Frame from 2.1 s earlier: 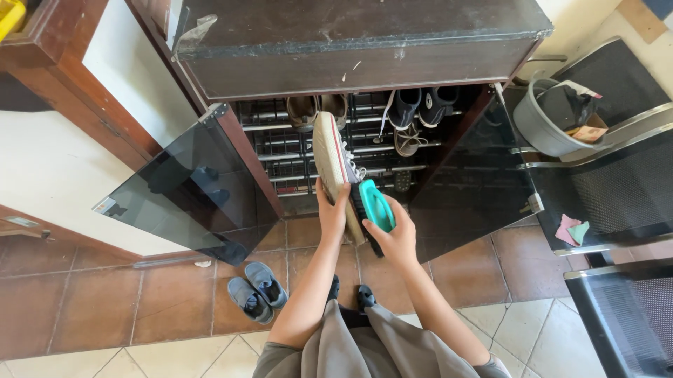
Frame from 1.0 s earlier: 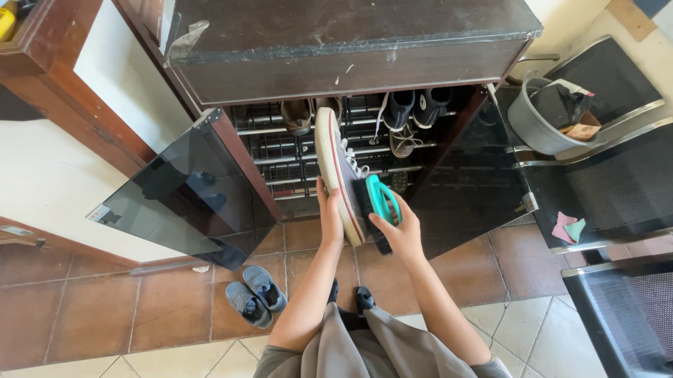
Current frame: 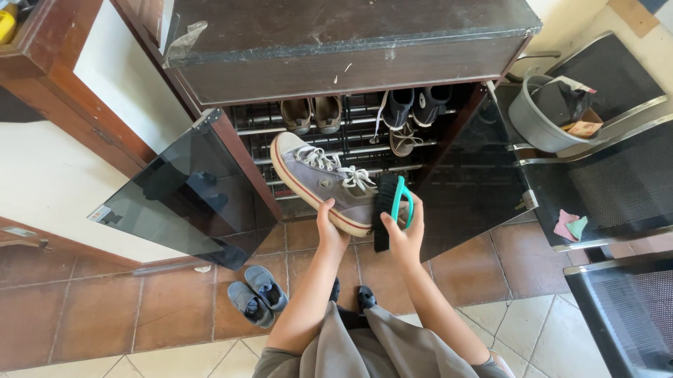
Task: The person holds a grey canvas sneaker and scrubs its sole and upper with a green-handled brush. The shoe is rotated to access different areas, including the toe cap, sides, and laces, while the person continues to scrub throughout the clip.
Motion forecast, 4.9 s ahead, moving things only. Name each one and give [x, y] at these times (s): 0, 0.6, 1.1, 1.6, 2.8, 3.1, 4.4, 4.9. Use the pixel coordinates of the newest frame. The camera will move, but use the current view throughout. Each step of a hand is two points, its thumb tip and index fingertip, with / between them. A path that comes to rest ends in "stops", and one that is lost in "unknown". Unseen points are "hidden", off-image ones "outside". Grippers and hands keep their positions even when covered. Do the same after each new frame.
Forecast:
grey canvas sneaker: [327, 187] [329, 186] [335, 180] [345, 170] [360, 184] [345, 174] [344, 175] [357, 185]
left hand: [332, 198]/[332, 189] [337, 197]/[340, 191] [337, 200]/[340, 194] [337, 190]/[338, 188] [346, 203]/[346, 191] [333, 198]/[334, 187] [329, 200]/[330, 187] [341, 202]/[343, 189]
right hand: [384, 214]/[405, 194] [391, 204]/[406, 187] [388, 209]/[400, 191] [385, 217]/[394, 198] [393, 197]/[415, 173] [378, 220]/[400, 191] [380, 207]/[397, 179] [390, 199]/[408, 177]

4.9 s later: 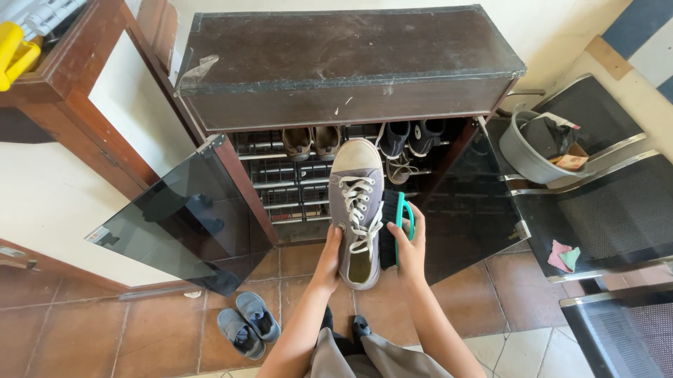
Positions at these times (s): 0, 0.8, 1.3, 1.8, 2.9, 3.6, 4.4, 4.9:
grey canvas sneaker: [357, 211] [357, 216] [344, 207] [339, 207] [352, 219] [349, 218] [343, 215] [338, 215]
green-handled scrub brush: [396, 224] [399, 217] [384, 236] [379, 230] [393, 220] [388, 224] [378, 223] [377, 228]
left hand: [342, 228]/[344, 214] [342, 226]/[343, 216] [330, 215]/[326, 207] [329, 218]/[325, 210] [341, 218]/[336, 205] [335, 218]/[331, 208] [334, 210]/[321, 208] [323, 218]/[322, 212]
right hand: [389, 225]/[407, 204] [392, 217]/[415, 196] [378, 238]/[395, 212] [373, 234]/[390, 205] [385, 226]/[406, 203] [378, 233]/[395, 211] [371, 236]/[388, 211] [372, 236]/[384, 214]

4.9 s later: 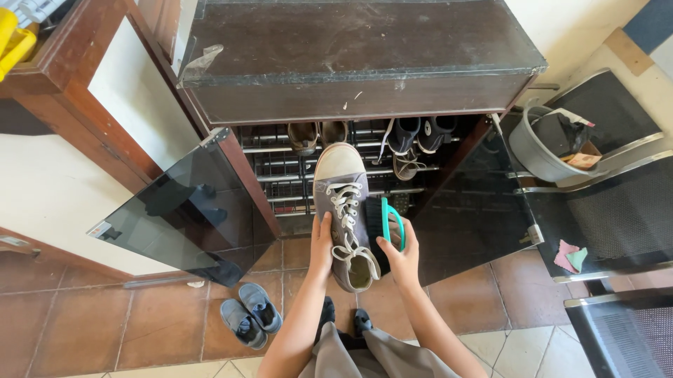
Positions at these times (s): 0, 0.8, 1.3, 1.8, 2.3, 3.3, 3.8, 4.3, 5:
grey canvas sneaker: [344, 214] [348, 218] [357, 223] [338, 212] [367, 236] [367, 233] [350, 213] [364, 230] [364, 229]
green-handled scrub brush: [384, 229] [388, 223] [399, 220] [386, 244] [412, 200] [414, 206] [389, 231] [405, 211] [400, 215]
left hand: [329, 217]/[328, 211] [335, 208]/[335, 202] [345, 203]/[344, 209] [321, 200]/[328, 200] [354, 228]/[350, 217] [353, 225]/[349, 217] [337, 213]/[337, 210] [346, 227]/[352, 216] [354, 222]/[354, 210]
right hand: [378, 237]/[392, 214] [380, 227]/[392, 209] [389, 228]/[404, 209] [380, 254]/[388, 231] [406, 205]/[422, 187] [404, 212]/[422, 188] [378, 247]/[394, 218] [394, 217]/[410, 194] [389, 226]/[404, 202]

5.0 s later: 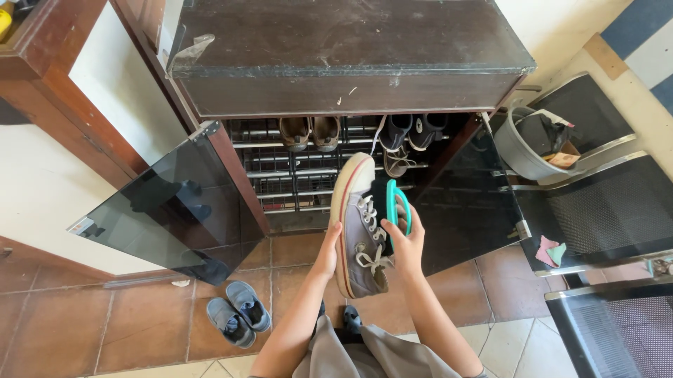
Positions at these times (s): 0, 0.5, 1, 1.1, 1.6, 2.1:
grey canvas sneaker: [357, 225] [356, 224] [366, 234] [363, 231] [360, 224] [349, 214]
green-handled scrub brush: [393, 210] [389, 204] [406, 192] [394, 196] [388, 205] [371, 221]
left hand: [349, 217]/[348, 205] [349, 219]/[346, 203] [359, 225]/[355, 203] [355, 222]/[349, 200] [356, 214]/[346, 193] [348, 207]/[333, 188]
right hand: [382, 222]/[398, 197] [383, 216]/[397, 192] [396, 201]/[415, 177] [387, 209]/[405, 184] [379, 216]/[398, 192] [361, 234]/[381, 206]

